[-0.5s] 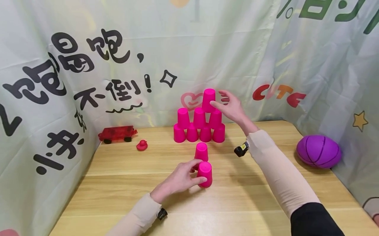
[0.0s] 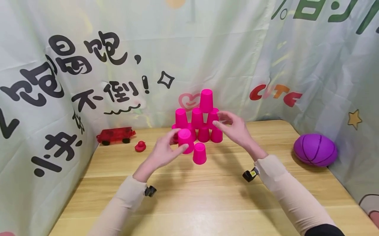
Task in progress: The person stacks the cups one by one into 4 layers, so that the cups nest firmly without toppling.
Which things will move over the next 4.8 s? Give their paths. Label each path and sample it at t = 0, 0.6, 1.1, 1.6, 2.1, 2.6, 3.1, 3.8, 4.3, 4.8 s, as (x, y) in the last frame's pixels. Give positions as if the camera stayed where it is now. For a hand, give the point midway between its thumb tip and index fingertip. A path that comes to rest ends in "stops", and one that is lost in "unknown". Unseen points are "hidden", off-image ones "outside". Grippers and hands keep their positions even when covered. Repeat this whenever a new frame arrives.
pink plastic cup: (185, 141) (186, 112) (187, 103) stops
pink plastic cup: (200, 153) (200, 153) (200, 154) (199, 154) (199, 154) (200, 153) (199, 153) (199, 153) (199, 141) (200, 102)
left hand: (190, 139) (190, 109) (191, 100) (191, 98) (192, 98) (190, 96) (174, 111) (178, 126) stops
right hand: (218, 118) (205, 146) (202, 149) (201, 150) (202, 150) (202, 150) (201, 149) (201, 150) (202, 138) (201, 95)

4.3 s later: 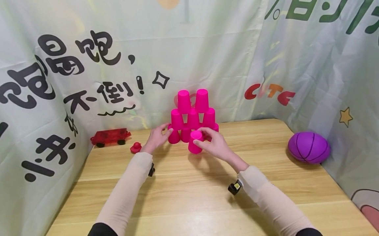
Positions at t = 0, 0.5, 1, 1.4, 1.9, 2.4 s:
pink plastic cup: (195, 142) (196, 102) (196, 83) (195, 80) (191, 80) (192, 80)
right hand: (198, 138) (196, 95) (198, 75) (197, 70) (192, 71) (193, 71)

